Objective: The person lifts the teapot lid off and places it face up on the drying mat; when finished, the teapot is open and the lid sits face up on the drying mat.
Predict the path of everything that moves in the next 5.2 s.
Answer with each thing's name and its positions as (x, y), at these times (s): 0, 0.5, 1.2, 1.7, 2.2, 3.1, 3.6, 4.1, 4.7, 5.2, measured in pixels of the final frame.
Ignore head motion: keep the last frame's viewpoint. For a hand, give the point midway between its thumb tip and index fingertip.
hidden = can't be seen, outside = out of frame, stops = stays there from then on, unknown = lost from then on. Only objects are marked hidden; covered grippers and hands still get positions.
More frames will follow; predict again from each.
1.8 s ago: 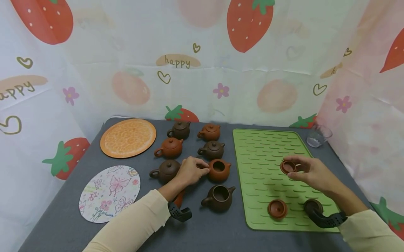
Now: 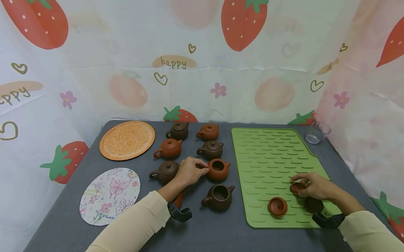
left hand: (207, 165) (207, 164) (200, 150) (183, 144) (164, 147) (159, 165) stops
right hand: (285, 183) (286, 180) (279, 163) (269, 157) (257, 154) (224, 149) (203, 149) (187, 152) (172, 159) (169, 162)

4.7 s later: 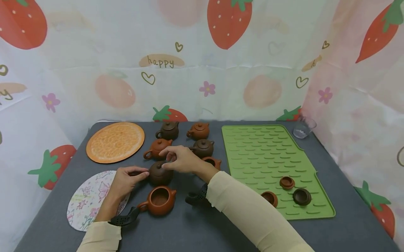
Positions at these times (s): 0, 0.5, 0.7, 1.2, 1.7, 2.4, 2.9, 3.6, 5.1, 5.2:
wide dark brown teapot lid: (160, 168) (160, 168) (160, 167) (159, 168) (159, 164) (163, 158) (172, 153) (191, 145) (243, 156) (246, 158)
right hand: (162, 159) (159, 162) (159, 164) (158, 164) (164, 161) (164, 152) (172, 151) (188, 145) (237, 155) (239, 156)

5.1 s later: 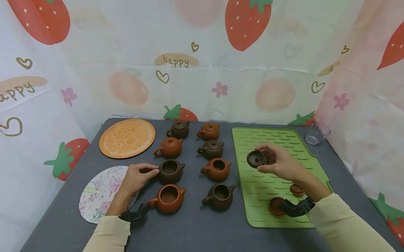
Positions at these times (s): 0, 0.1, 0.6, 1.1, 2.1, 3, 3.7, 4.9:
wide dark brown teapot lid: (256, 159) (258, 161) (265, 172) (271, 179) (276, 186) stops
left hand: (160, 166) (160, 166) (160, 166) (160, 166) (160, 166) (168, 142) (192, 128) (201, 144)
right hand: (248, 157) (250, 159) (257, 169) (262, 176) (267, 183) (262, 153) (237, 133) (211, 139)

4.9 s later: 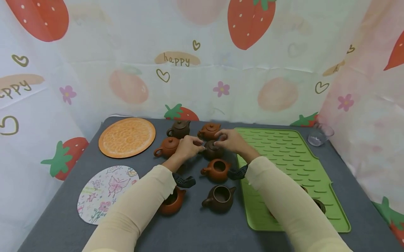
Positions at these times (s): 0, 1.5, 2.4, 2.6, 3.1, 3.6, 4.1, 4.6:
small dark brown teapot lid: (214, 145) (214, 142) (221, 137) (224, 135) (233, 136) (249, 140) (265, 145) (276, 152)
right hand: (211, 139) (212, 138) (219, 133) (223, 133) (230, 136) (244, 139) (258, 144) (268, 151)

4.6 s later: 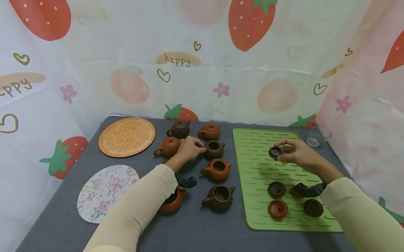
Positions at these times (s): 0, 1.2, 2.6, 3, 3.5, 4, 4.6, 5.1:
small dark brown teapot lid: (275, 152) (291, 170) (296, 172) stops
left hand: (203, 147) (203, 147) (202, 144) (197, 135) (181, 131) (167, 137) (160, 147) (161, 147)
right hand: (267, 151) (282, 167) (287, 159) (281, 152) (271, 146) (265, 141) (248, 137) (225, 135)

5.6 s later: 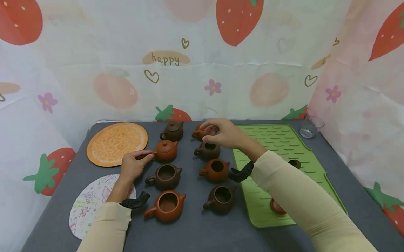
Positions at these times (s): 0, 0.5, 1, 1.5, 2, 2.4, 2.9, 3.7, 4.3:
red clay teapot lid: (165, 146) (165, 146) (165, 146) (164, 146) (163, 146) (163, 143) (163, 141) (173, 136) (181, 131)
right hand: (199, 134) (180, 136) (171, 136) (163, 140) (162, 143) (165, 141) (168, 140) (171, 131) (178, 129)

